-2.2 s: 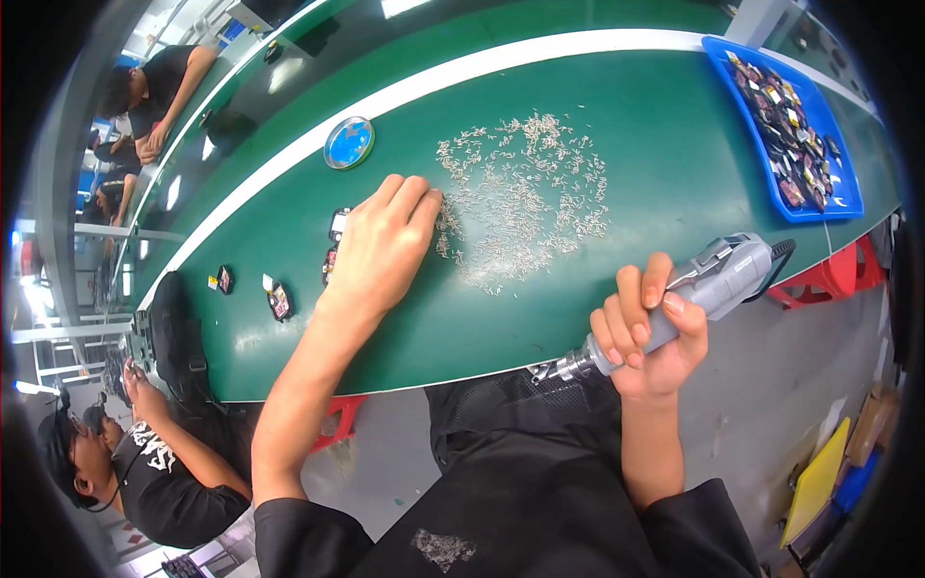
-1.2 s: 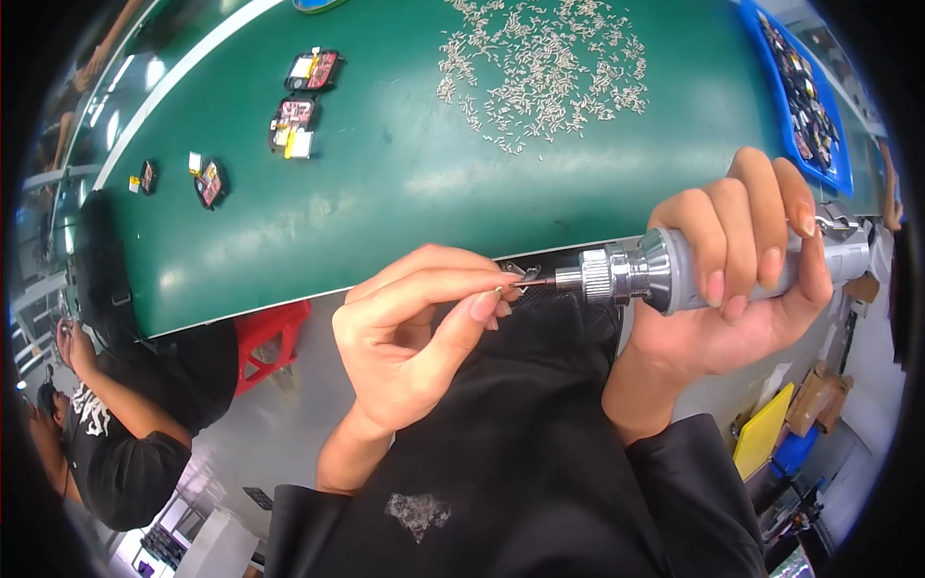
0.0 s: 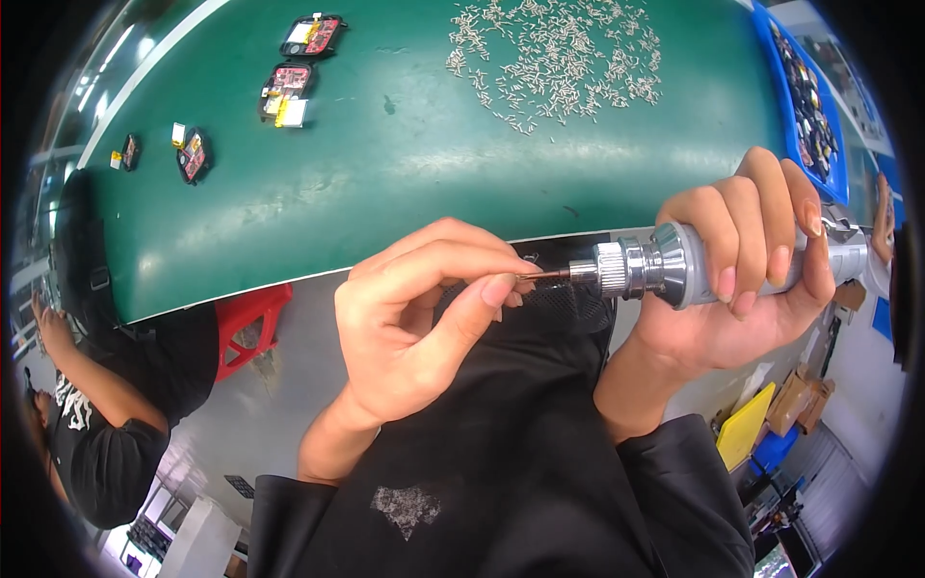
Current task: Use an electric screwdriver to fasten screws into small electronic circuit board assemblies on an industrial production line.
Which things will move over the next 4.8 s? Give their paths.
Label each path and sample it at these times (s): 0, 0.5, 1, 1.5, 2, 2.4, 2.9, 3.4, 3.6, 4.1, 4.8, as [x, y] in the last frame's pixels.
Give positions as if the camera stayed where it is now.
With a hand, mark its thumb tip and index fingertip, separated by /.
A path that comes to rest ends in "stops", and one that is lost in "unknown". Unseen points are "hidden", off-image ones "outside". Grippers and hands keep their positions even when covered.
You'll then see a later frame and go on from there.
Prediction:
grey electric screwdriver: [715, 264] [707, 264] [749, 233] [798, 230] [784, 221] [784, 219] [759, 213] [580, 274] [565, 261] [667, 235] [600, 108]
black-cased red circuit board with battery: hidden hidden outside outside outside outside [442, 153] [427, 174] [426, 168] [446, 198] [438, 190]
tiny silver screw: [520, 276] [521, 272] [531, 252] [694, 187] [743, 165] [745, 188] [645, 237] hidden hidden hidden [427, 169]
left hand: [502, 277]/[521, 269] [503, 279]/[519, 260] [501, 256]/[525, 246] [638, 162]/[668, 123] outside outside [414, 227]/[428, 140] [406, 224]/[413, 168] [411, 226]/[412, 165] [422, 264]/[424, 201] [425, 244]/[431, 201]
right hand: [829, 259]/[813, 229] [818, 259]/[801, 230] [782, 218]/[765, 213] [805, 213]/[797, 209] [783, 213]/[773, 201] [785, 220]/[775, 211] [799, 201]/[787, 198] [576, 266]/[552, 262] [505, 263]/[493, 244] [707, 227]/[675, 225] [690, 26]/[652, 48]

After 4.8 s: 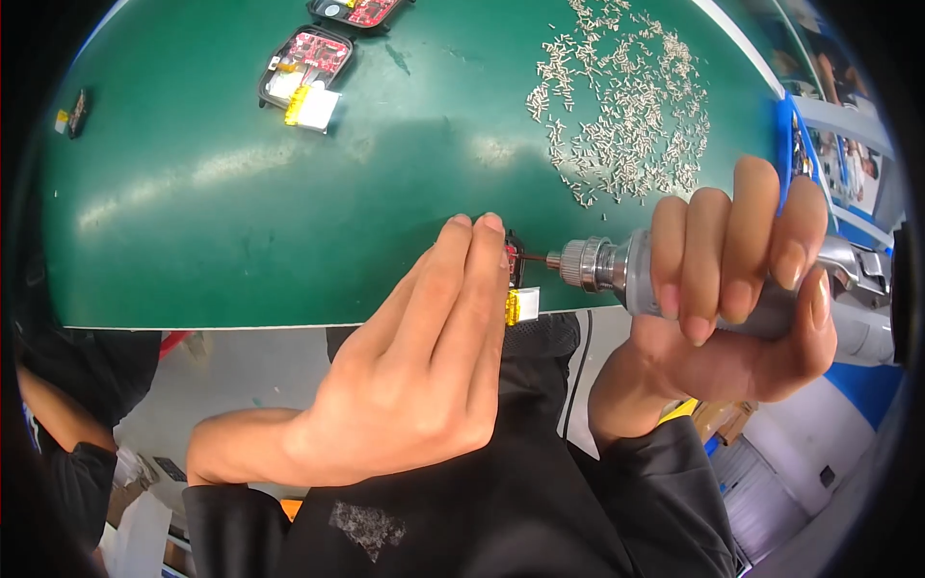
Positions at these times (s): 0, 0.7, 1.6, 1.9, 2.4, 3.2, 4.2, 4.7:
grey electric screwdriver: [730, 286] [727, 293] [792, 313] [738, 287] [713, 289] [731, 294] [730, 299] [730, 386]
black-cased red circuit board with battery: [515, 275] [515, 275] [420, 258] hidden hidden hidden hidden hidden
tiny silver screw: hidden hidden hidden hidden hidden hidden [545, 267] [549, 383]
left hand: [448, 297]/[472, 258] [452, 298]/[472, 259] [357, 293]/[374, 232] [310, 316]/[324, 172] outside/[752, 540] [537, 78]/[530, 88] [507, 266]/[543, 257] [543, 382]/[552, 383]
right hand: [830, 290]/[795, 272] [828, 302]/[794, 276] [813, 335]/[785, 293] [768, 283]/[751, 274] [748, 273]/[733, 270] [735, 281]/[725, 281] [748, 283]/[740, 281] [800, 402]/[794, 375]

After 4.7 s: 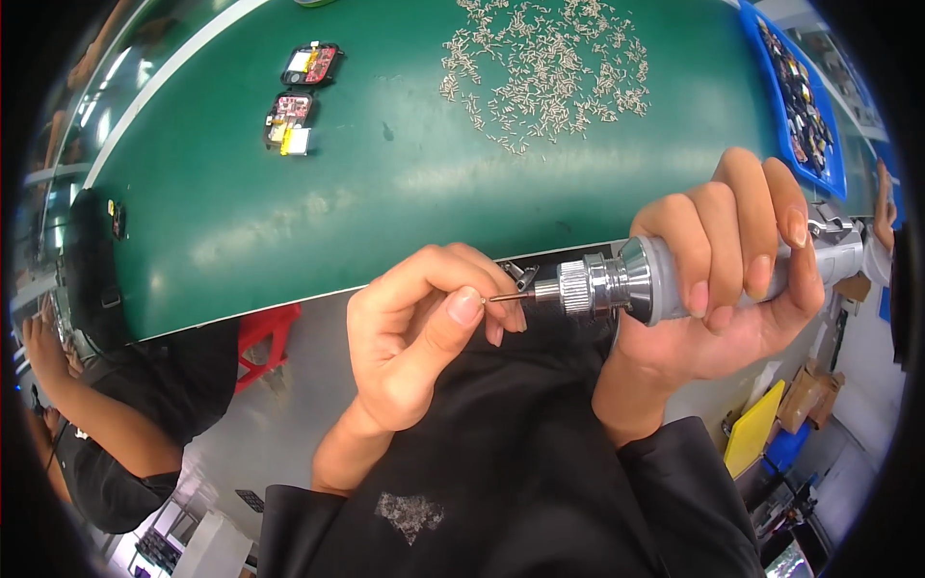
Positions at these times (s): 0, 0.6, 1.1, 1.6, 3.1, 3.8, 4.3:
grey electric screwdriver: [708, 275] [722, 263] [722, 246] [729, 227] [713, 208] [707, 211] [624, 228]
black-cased red circuit board with battery: hidden hidden hidden hidden outside [527, 33] [413, 211]
tiny silver screw: [487, 301] [514, 293] [535, 281] hidden hidden hidden [429, 311]
left hand: [472, 295]/[498, 305] [502, 287]/[502, 294] [523, 275]/[524, 294] [288, 207]/[277, 184] outside [486, 75]/[527, 2] [381, 239]/[395, 192]
right hand: [817, 271]/[794, 238] [808, 248]/[781, 234] [789, 220]/[775, 209] [772, 204]/[761, 197] [695, 196]/[683, 190] [723, 192]/[705, 193] [632, 209]/[613, 212]

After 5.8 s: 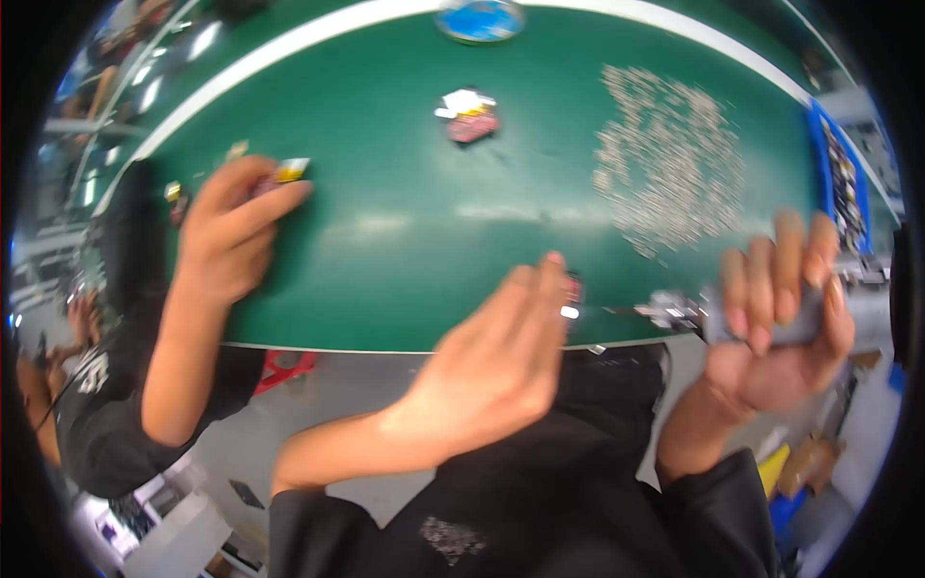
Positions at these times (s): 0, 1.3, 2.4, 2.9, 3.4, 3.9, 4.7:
grey electric screwdriver: [766, 314] [749, 236] [736, 251] [732, 249] [740, 256] [728, 244] [753, 225]
left hand: [528, 335]/[545, 290] [527, 331]/[551, 285] [520, 337]/[548, 282] [525, 332]/[552, 282] [524, 335]/[553, 283] [529, 331]/[554, 280] [545, 326]/[570, 282]
right hand: [839, 287]/[817, 278] [778, 201]/[743, 199] [795, 205]/[760, 200] [794, 199]/[754, 192] [808, 215]/[766, 206] [791, 202]/[750, 201] [725, 216]/[696, 233]

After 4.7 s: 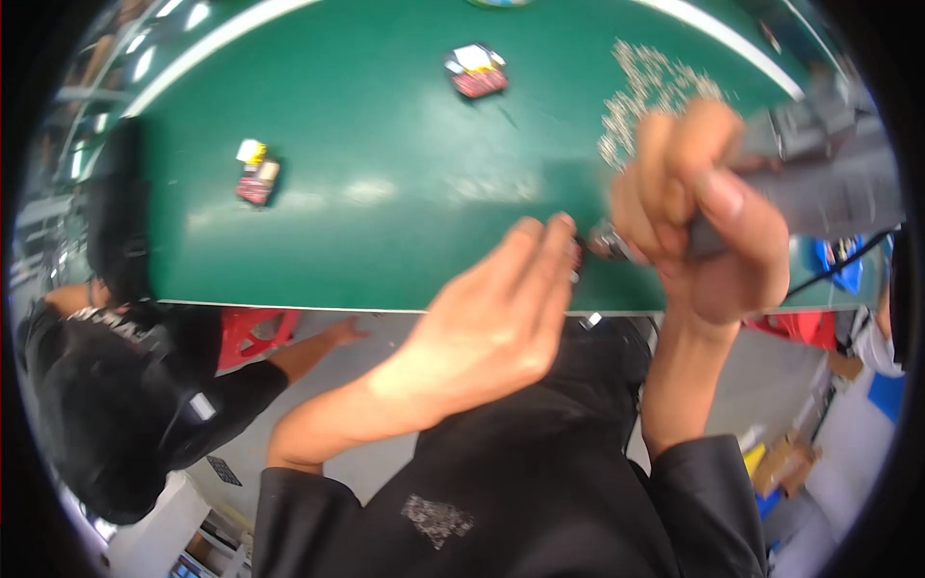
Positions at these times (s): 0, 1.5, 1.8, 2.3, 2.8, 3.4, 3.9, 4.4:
grey electric screwdriver: [752, 195] [749, 270] [756, 267] [755, 261] [754, 266] [757, 293] [793, 332] [793, 367]
black-cased red circuit board with battery: [574, 260] [148, 186] stops
black-cased red circuit board with battery: [259, 178] [456, 112] [455, 121] stops
tiny silver screw: hidden hidden hidden hidden hidden hidden [642, 320] [634, 337]
left hand: [529, 295]/[556, 251] [448, 139]/[436, 60] [501, 69]/[524, 12] [588, 43]/[598, 36] [590, 42]/[591, 32] [589, 270]/[594, 264] [627, 309]/[629, 325] [637, 328]/[630, 344]
right hand: [726, 182]/[693, 200] [753, 257]/[741, 257] [750, 251]/[733, 256] [747, 249]/[735, 251] [745, 254]/[734, 254] [768, 277]/[760, 276] [832, 324]/[823, 315] [833, 364]/[824, 359]

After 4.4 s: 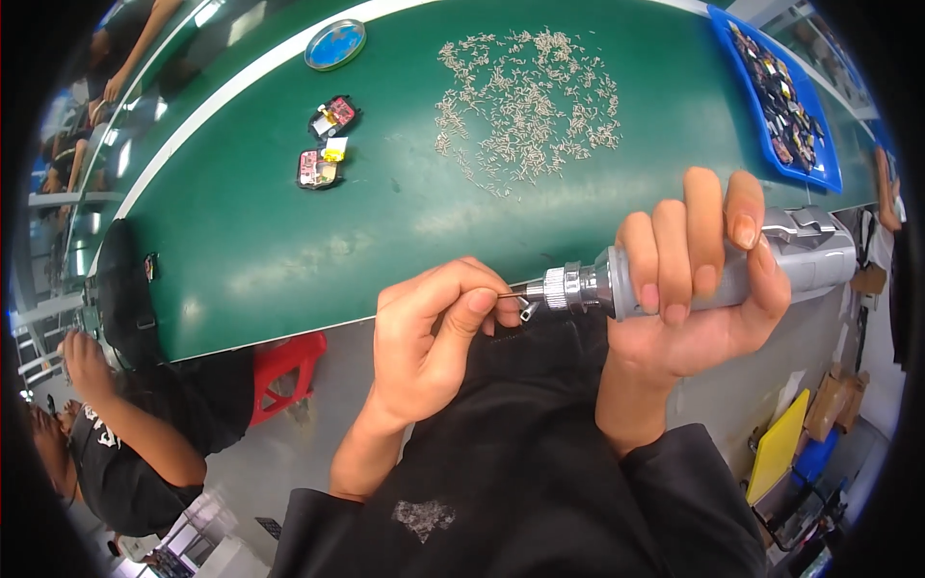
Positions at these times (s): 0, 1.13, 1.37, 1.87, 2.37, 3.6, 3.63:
grey electric screwdriver: [701, 270] [686, 197] [691, 191] [692, 195] [564, 252] [525, 179] [524, 179]
black-cased red circuit board with battery: outside outside outside [489, 20] [415, 237] [467, 268] [468, 268]
tiny silver screw: [499, 296] [551, 213] [571, 202] [486, 270] [411, 332] hidden hidden
left hand: [491, 285]/[503, 305] outside outside [438, 116]/[455, 53] [397, 267]/[407, 225] [425, 302]/[429, 255] [425, 301]/[428, 254]
right hand: [772, 244]/[749, 241] [686, 191]/[669, 189] [681, 190]/[662, 192] [703, 186]/[683, 188] [576, 236]/[555, 237] [582, 92]/[529, 107] [579, 91]/[530, 108]

